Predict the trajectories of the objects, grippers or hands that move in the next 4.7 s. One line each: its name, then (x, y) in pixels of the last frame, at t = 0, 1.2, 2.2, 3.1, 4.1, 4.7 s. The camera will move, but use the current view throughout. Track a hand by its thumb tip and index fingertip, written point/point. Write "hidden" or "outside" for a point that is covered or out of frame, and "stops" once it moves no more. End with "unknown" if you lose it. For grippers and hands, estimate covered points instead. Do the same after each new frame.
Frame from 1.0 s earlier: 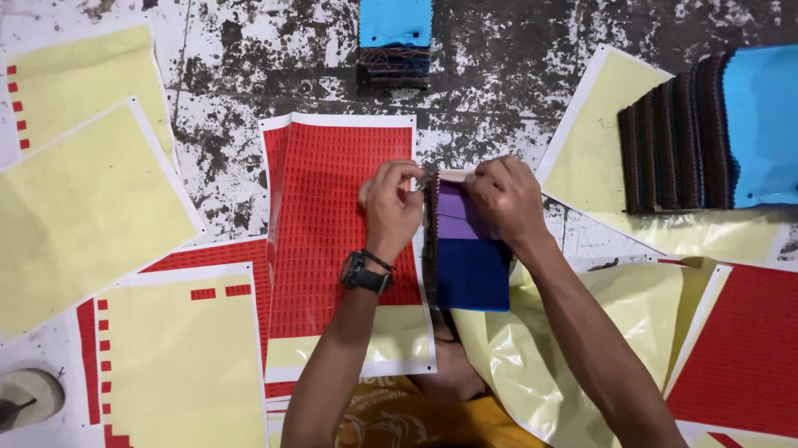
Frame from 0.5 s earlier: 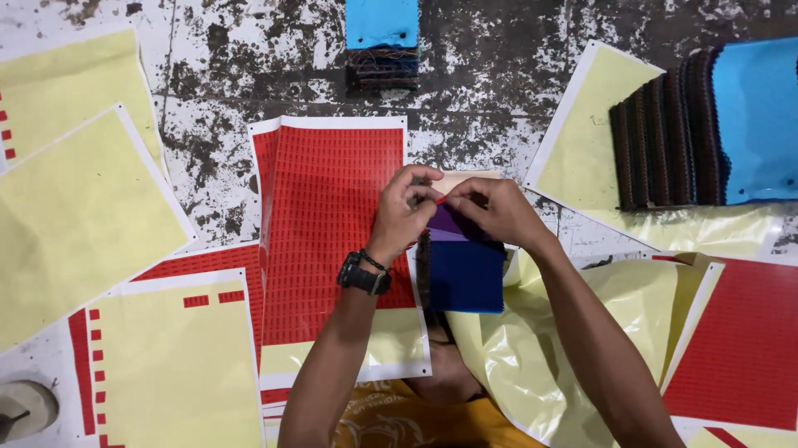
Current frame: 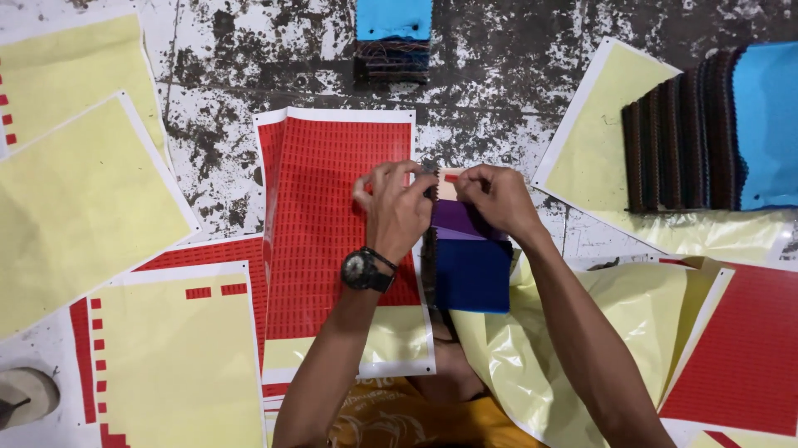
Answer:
small red sticker: hidden hidden hidden hidden (451, 206) (450, 182)
left hand: (416, 200)/(432, 183) (422, 193)/(425, 161) (430, 192)/(447, 181) (411, 181)/(414, 163) (456, 167)/(459, 157) (420, 176)/(427, 166)
right hand: (461, 187)/(456, 184) (464, 229)/(466, 214) (460, 186)/(457, 183) (468, 181)/(465, 163) (456, 210)/(451, 207) (459, 188)/(456, 187)

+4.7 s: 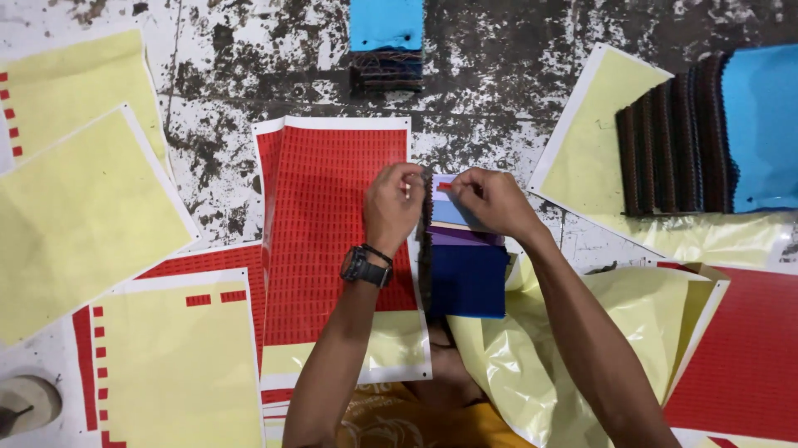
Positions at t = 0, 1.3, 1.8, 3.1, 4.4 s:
small red sticker: hidden (419, 225) (439, 216) (441, 182) hidden
left hand: (415, 181)/(422, 171) (427, 174)/(435, 160) (432, 165)/(438, 159) (425, 195)/(439, 186) (433, 160)/(447, 156)
right hand: (454, 192)/(451, 192) (443, 230)/(443, 217) (445, 220)/(441, 219) (466, 196)/(468, 180) (448, 226)/(444, 225)

